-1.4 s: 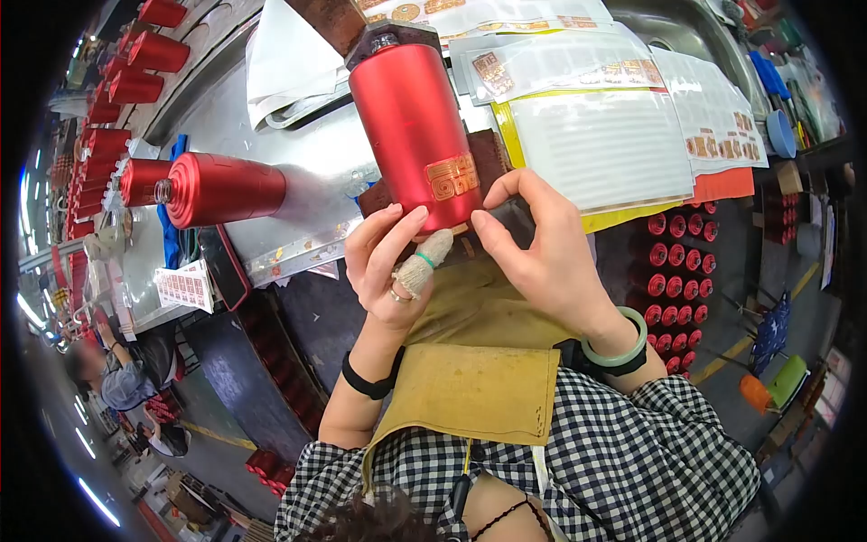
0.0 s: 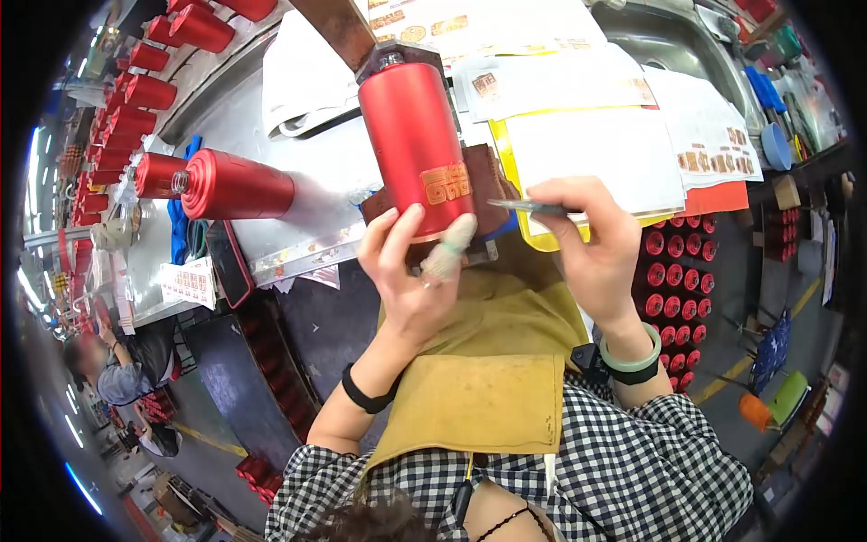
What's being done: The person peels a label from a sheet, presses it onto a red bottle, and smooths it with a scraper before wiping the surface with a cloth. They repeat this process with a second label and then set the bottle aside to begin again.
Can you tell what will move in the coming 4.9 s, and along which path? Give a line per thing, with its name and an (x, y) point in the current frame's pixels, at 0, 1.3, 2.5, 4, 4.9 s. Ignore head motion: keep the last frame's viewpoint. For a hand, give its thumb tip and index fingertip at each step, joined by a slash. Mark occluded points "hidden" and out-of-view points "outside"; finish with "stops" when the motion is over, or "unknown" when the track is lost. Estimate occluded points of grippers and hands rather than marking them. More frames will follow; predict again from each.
dark flat scraper: (531, 207) (475, 241) (473, 238) (476, 235) (426, 257)
left hand: (449, 241)/(457, 226) (435, 227)/(400, 165) (433, 221)/(437, 166) (434, 227)/(385, 180) (428, 228)/(369, 176)
right hand: (544, 213)/(540, 190) (500, 259)/(481, 249) (501, 253)/(481, 244) (502, 248)/(485, 247) (457, 255)/(422, 265)

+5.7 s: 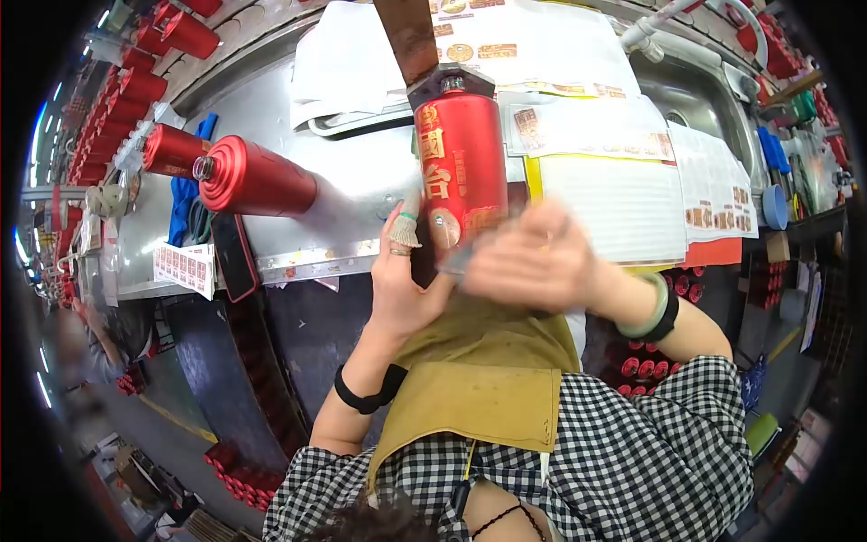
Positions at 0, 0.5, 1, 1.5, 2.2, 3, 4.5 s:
red bottle with gold lettering: (459, 172) (463, 177) (458, 177) (467, 184) (476, 178) (465, 177) (466, 177)
dark flat scraper: (469, 255) (488, 236) (475, 226) (473, 107) hidden hidden hidden
small gold-lettered label: (528, 129) (528, 129) (528, 129) (528, 129) (528, 129) (531, 128) (665, 111)
left hand: (457, 262)/(416, 198) (471, 261)/(417, 192) (481, 261)/(420, 193) (479, 258)/(420, 188) (491, 261)/(450, 181) (489, 261)/(443, 180) (487, 261)/(444, 184)
right hand: (501, 259)/(481, 263) (511, 245)/(493, 233) (498, 228)/(483, 216) (486, 115)/(487, 91) (692, 136)/(685, 129) (566, 145)/(538, 127) (669, 111)/(672, 109)

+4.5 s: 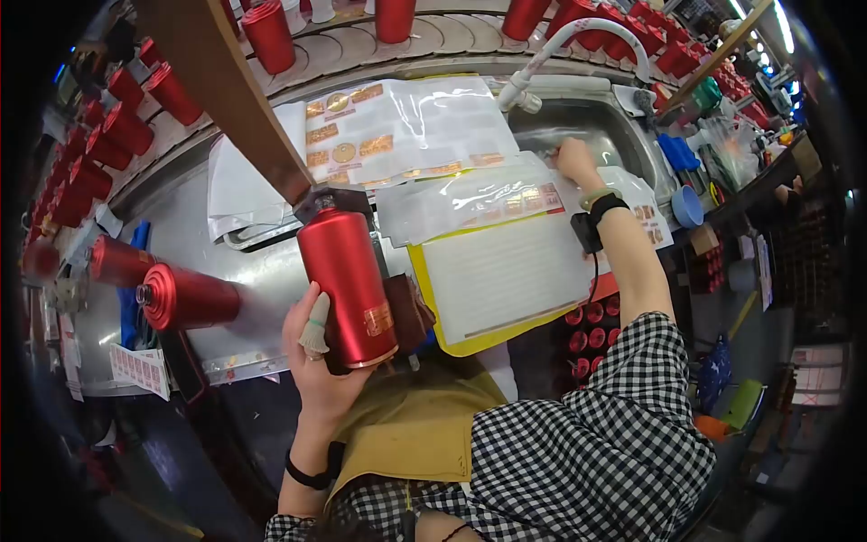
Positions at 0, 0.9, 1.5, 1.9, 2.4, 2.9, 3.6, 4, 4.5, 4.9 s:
red bottle with gold lettering: (347, 285) (332, 295) (335, 293) (327, 294) stops
dark flat scraper: hidden (338, 274) (345, 248) (348, 248) (342, 256) (354, 237) (385, 343) (394, 378) (405, 353) (397, 390)
small gold-lettered label: (554, 154) (329, 273) (331, 274) (337, 276) (336, 276) (341, 273) (338, 315) (347, 336) (348, 342) (346, 353)
left hand: (382, 349)/(326, 296) (337, 294)/(290, 243) (337, 289)/(300, 241) (317, 278)/(282, 240) (320, 268)/(293, 234) (320, 269)/(292, 234) (331, 334)/(296, 319) (346, 351)/(330, 361) (342, 358)/(338, 376) (347, 362)/(330, 363)
right hand: (557, 154)/(561, 151) (333, 276)/(311, 270) (327, 256)/(307, 239) (324, 254)/(310, 237) (332, 265)/(301, 239) (331, 245)/(315, 223) (362, 328)/(345, 314) (376, 361)/(353, 346) (382, 367)/(355, 356) (374, 360)/(351, 355)

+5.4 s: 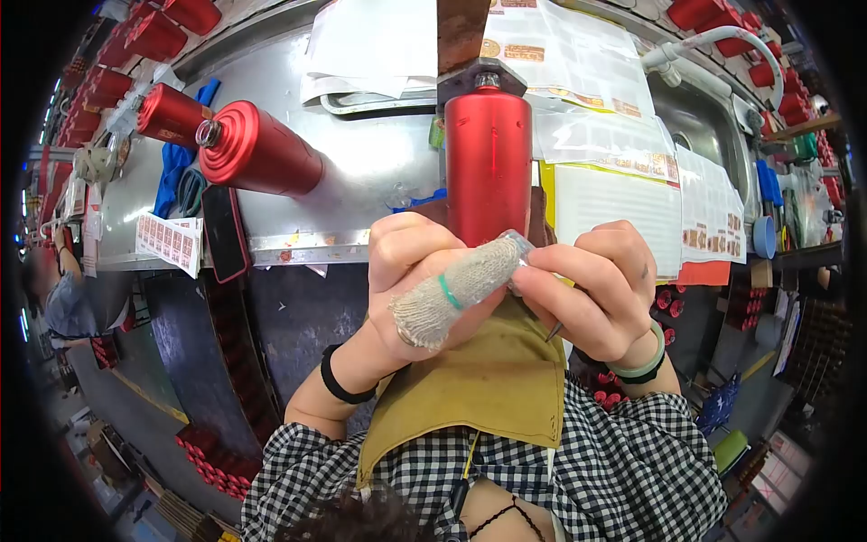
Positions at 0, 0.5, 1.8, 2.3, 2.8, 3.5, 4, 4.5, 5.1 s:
dark flat scraper: (558, 327) (559, 329) (568, 285) (567, 283) (568, 285) (563, 249) (565, 249) (573, 252) (581, 253)
small gold-lettered label: (516, 252) (517, 260) (517, 301) (517, 304) (518, 311) (507, 243) (515, 232) (524, 234) (537, 231)
left hand: (493, 272)/(494, 271) (482, 271)/(488, 271) (491, 299)/(482, 221) (487, 298)/(480, 214) (490, 304)/(484, 232) (400, 238)/(384, 198) (375, 234)/(348, 191) (367, 232)/(348, 197) (361, 262)/(335, 216)
right hand: (543, 289)/(526, 258) (539, 293)/(524, 259) (520, 286)/(508, 277) (520, 286)/(504, 276) (521, 291)/(502, 281) (521, 241)/(510, 227) (523, 227)/(517, 216) (533, 231)/(527, 220) (550, 226)/(545, 214)

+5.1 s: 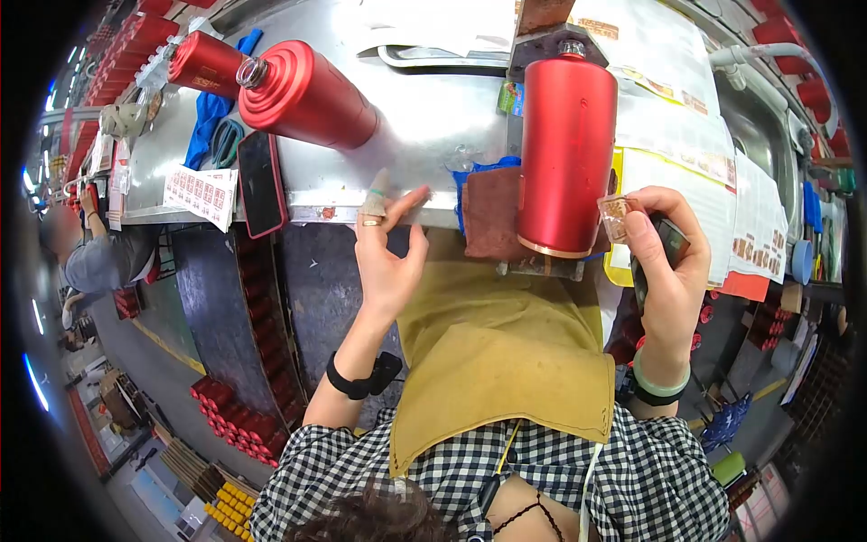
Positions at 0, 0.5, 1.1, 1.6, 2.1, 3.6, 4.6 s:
dark flat scraper: (658, 249) (663, 235) (645, 157) (636, 135) stops
small gold-lettered label: (616, 218) (617, 204) (583, 136) (569, 143) (580, 130) (573, 137) (573, 134)
left hand: (411, 226)/(387, 175) (424, 217)/(409, 170) (592, 174)/(529, 81) (572, 158)/(522, 79) (593, 156)/(540, 80) (590, 159)/(528, 79) (579, 145)/(529, 83)
right hand: (631, 215)/(626, 201) (632, 205)/(626, 190) (594, 139)/(605, 110) (584, 111)/(614, 73) (579, 107)/(607, 70) (570, 108)/(600, 72) (577, 104)/(599, 74)

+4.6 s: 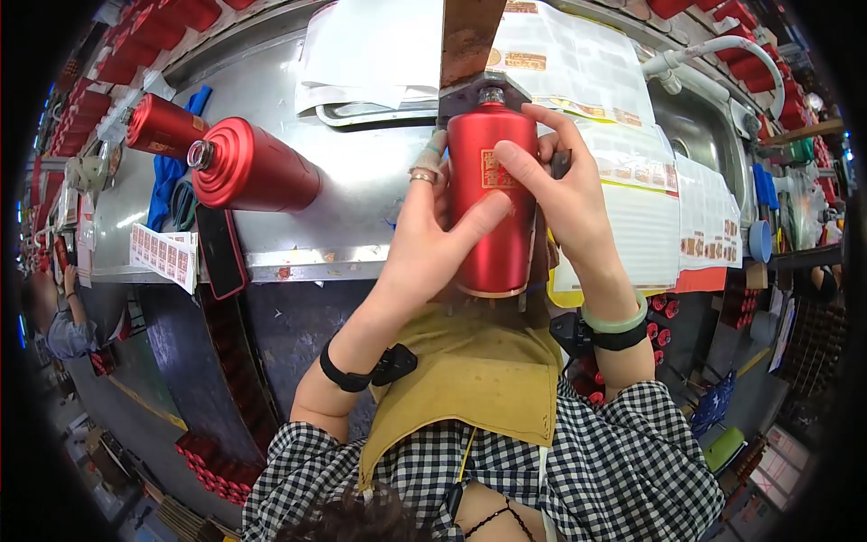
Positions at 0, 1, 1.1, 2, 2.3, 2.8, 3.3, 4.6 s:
dark flat scraper: (559, 165) (556, 171) (556, 172) (521, 265) (522, 266) (521, 267) (522, 266) (557, 170)
left hand: (500, 196)/(454, 136) (503, 206)/(445, 134) (503, 206)/(444, 134) (478, 193)/(452, 140) (482, 193)/(452, 139) (482, 195)/(451, 139) (475, 186)/(451, 138) (454, 171)/(454, 139)
right hand: (498, 154)/(522, 115) (499, 158)/(517, 121) (500, 159)/(518, 120) (527, 247)/(521, 221) (526, 248)/(521, 223) (526, 251)/(523, 224) (528, 251)/(523, 227) (514, 163)/(523, 161)

